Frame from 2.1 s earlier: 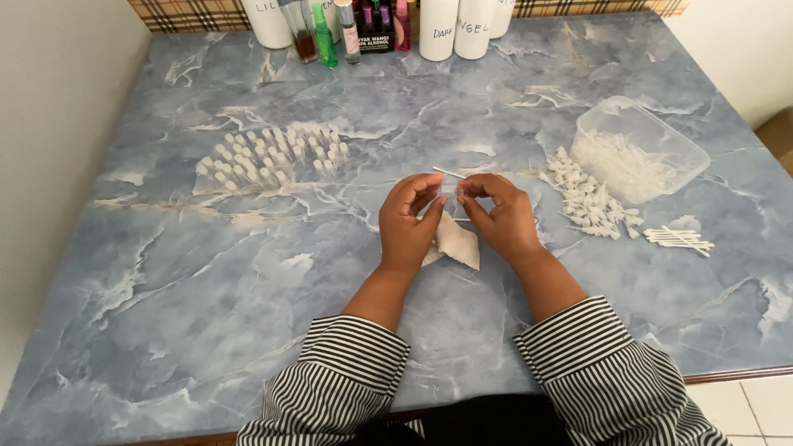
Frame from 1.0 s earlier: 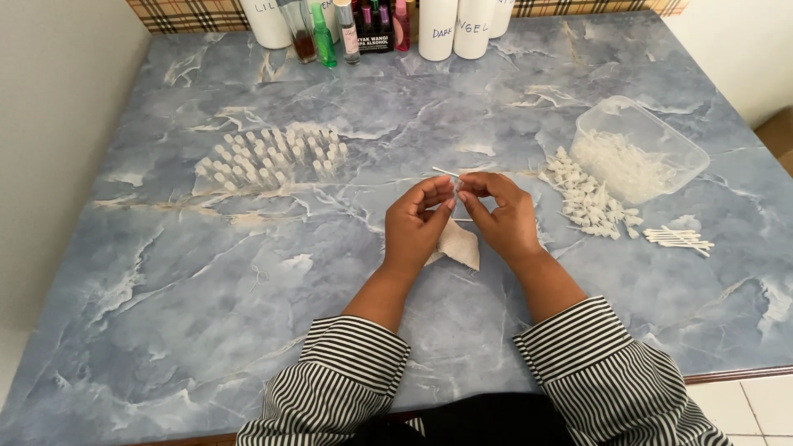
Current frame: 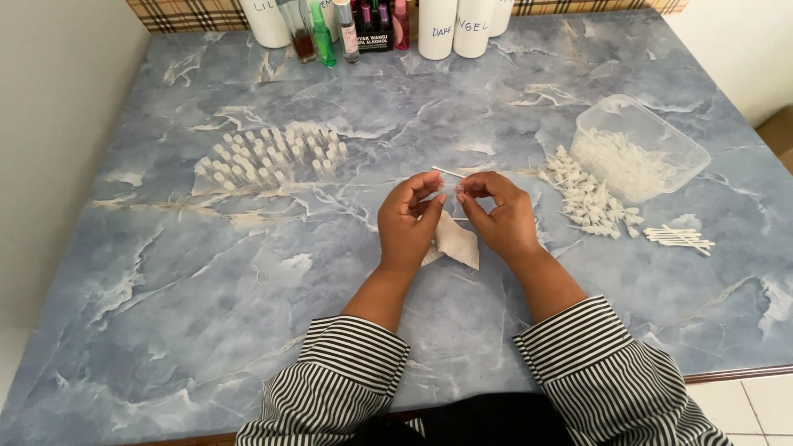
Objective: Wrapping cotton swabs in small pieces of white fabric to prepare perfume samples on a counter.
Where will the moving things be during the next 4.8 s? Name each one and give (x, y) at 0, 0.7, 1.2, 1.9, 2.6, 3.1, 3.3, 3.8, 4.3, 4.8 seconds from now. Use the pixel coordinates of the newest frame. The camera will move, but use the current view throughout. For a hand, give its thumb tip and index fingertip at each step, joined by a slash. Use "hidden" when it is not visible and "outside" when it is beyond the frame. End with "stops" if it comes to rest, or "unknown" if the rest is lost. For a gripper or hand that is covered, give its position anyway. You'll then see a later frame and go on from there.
left hand: (444, 196)/(435, 174) (442, 197)/(435, 175) (448, 199)/(442, 178) (452, 201)/(451, 183) (450, 200)/(448, 178) (454, 201)/(448, 175) (454, 202)/(449, 177) (453, 202)/(451, 181) (451, 200)/(449, 182) (445, 198)/(443, 178)

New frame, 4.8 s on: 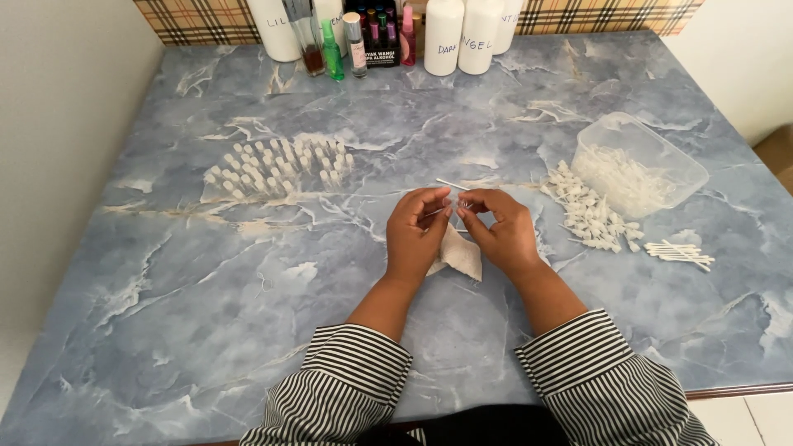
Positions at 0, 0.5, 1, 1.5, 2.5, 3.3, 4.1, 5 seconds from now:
right hand: (459, 209)/(461, 196) (461, 208)/(463, 196) (460, 209)/(462, 195) (461, 205)/(464, 192) (469, 196)/(467, 186) (463, 207)/(463, 197) (460, 214)/(457, 201) (472, 200)/(471, 190)

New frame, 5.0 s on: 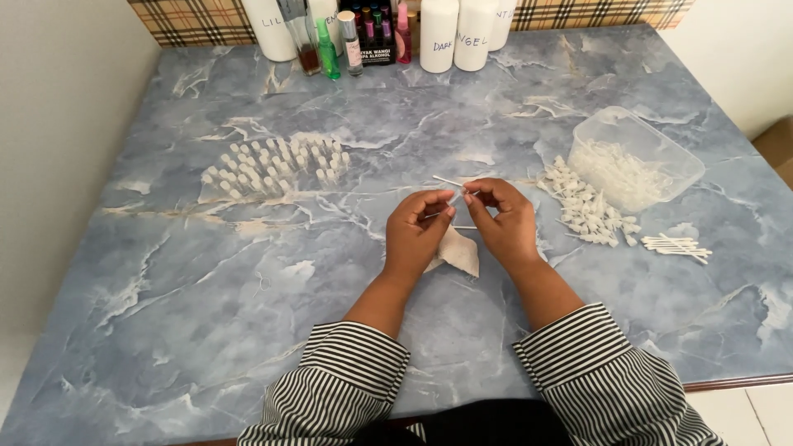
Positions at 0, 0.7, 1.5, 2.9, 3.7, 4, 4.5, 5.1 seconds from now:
small clear vial: (452, 201) (451, 205) (454, 199) (442, 198) (431, 195) (429, 193) (427, 194) (420, 191)
small white cloth: (456, 250) (456, 250) (456, 250) (456, 250) (456, 250) (456, 250) (456, 250) (448, 235)
left hand: (453, 209)/(449, 193) (457, 211)/(449, 195) (453, 207)/(451, 187) (444, 200)/(442, 180) (435, 197)/(434, 176) (431, 198)/(431, 177) (428, 198)/(427, 178) (419, 194)/(417, 177)
right hand: (468, 196)/(467, 187) (461, 200)/(461, 191) (457, 200)/(459, 190) (450, 208)/(453, 194) (453, 208)/(453, 197) (462, 229)/(463, 216) (463, 227)/(465, 224) (447, 230)/(446, 223)

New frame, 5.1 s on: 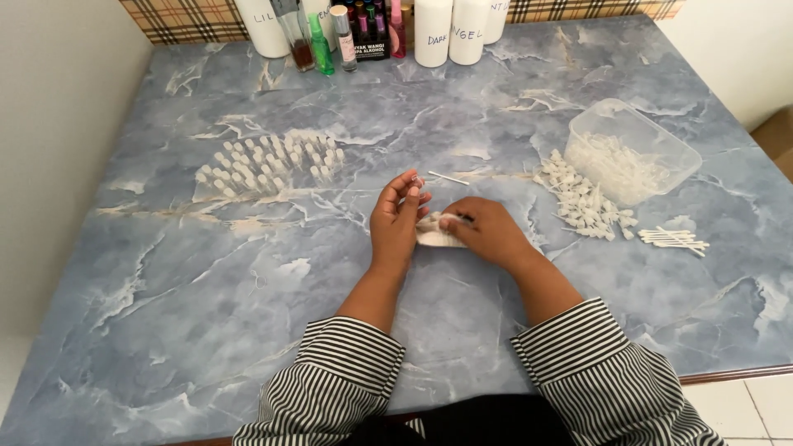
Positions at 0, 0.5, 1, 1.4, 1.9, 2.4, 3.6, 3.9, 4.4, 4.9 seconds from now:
small clear vial: (415, 187) (420, 192) (427, 196) (429, 197) (436, 196) (438, 200) (437, 198) (431, 195) (438, 197) (439, 198)
small white cloth: (442, 230) (456, 206) (446, 227) (446, 229) (453, 224) stops
left hand: (413, 190)/(412, 173) (421, 191)/(420, 174) (431, 196)/(428, 179) (439, 199)/(435, 182) (442, 200)/(437, 182) (444, 204)/(439, 185) (439, 197)/(437, 188) (434, 194)/(433, 184) (443, 200)/(439, 186) (445, 202)/(442, 186)
right hand: (443, 225)/(441, 219) (483, 179)/(474, 180) (462, 190)/(453, 194) (445, 210)/(454, 190) (455, 200)/(465, 182) (452, 200)/(456, 185) (445, 205)/(445, 191) (450, 202)/(450, 188) stops

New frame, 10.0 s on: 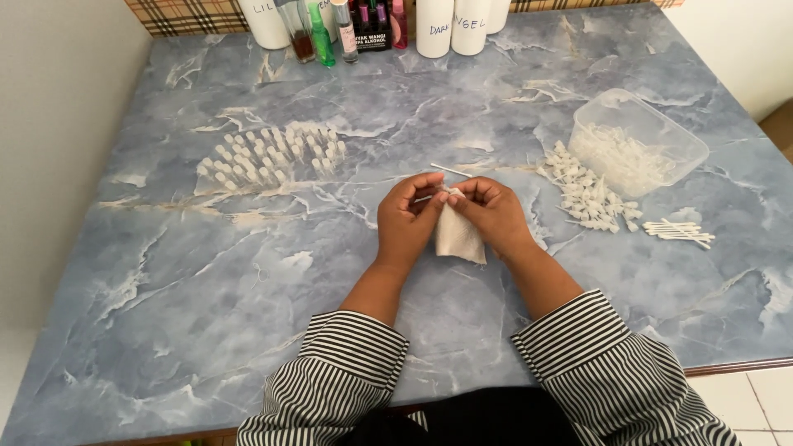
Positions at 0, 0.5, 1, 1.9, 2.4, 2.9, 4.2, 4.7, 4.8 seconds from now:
small white cloth: (460, 230) (453, 264) stops
white cotton swab: hidden hidden (470, 215) (457, 198) stops
left hand: (444, 194)/(438, 176) (435, 191)/(432, 174) (439, 195)/(437, 177) (451, 206)/(452, 190) (444, 203)/(443, 185) stops
right hand: (445, 197)/(448, 189) (430, 245)/(427, 231) (471, 219)/(469, 207) (460, 198)/(468, 201) (469, 197)/(464, 189) (468, 198)/(466, 198) stops

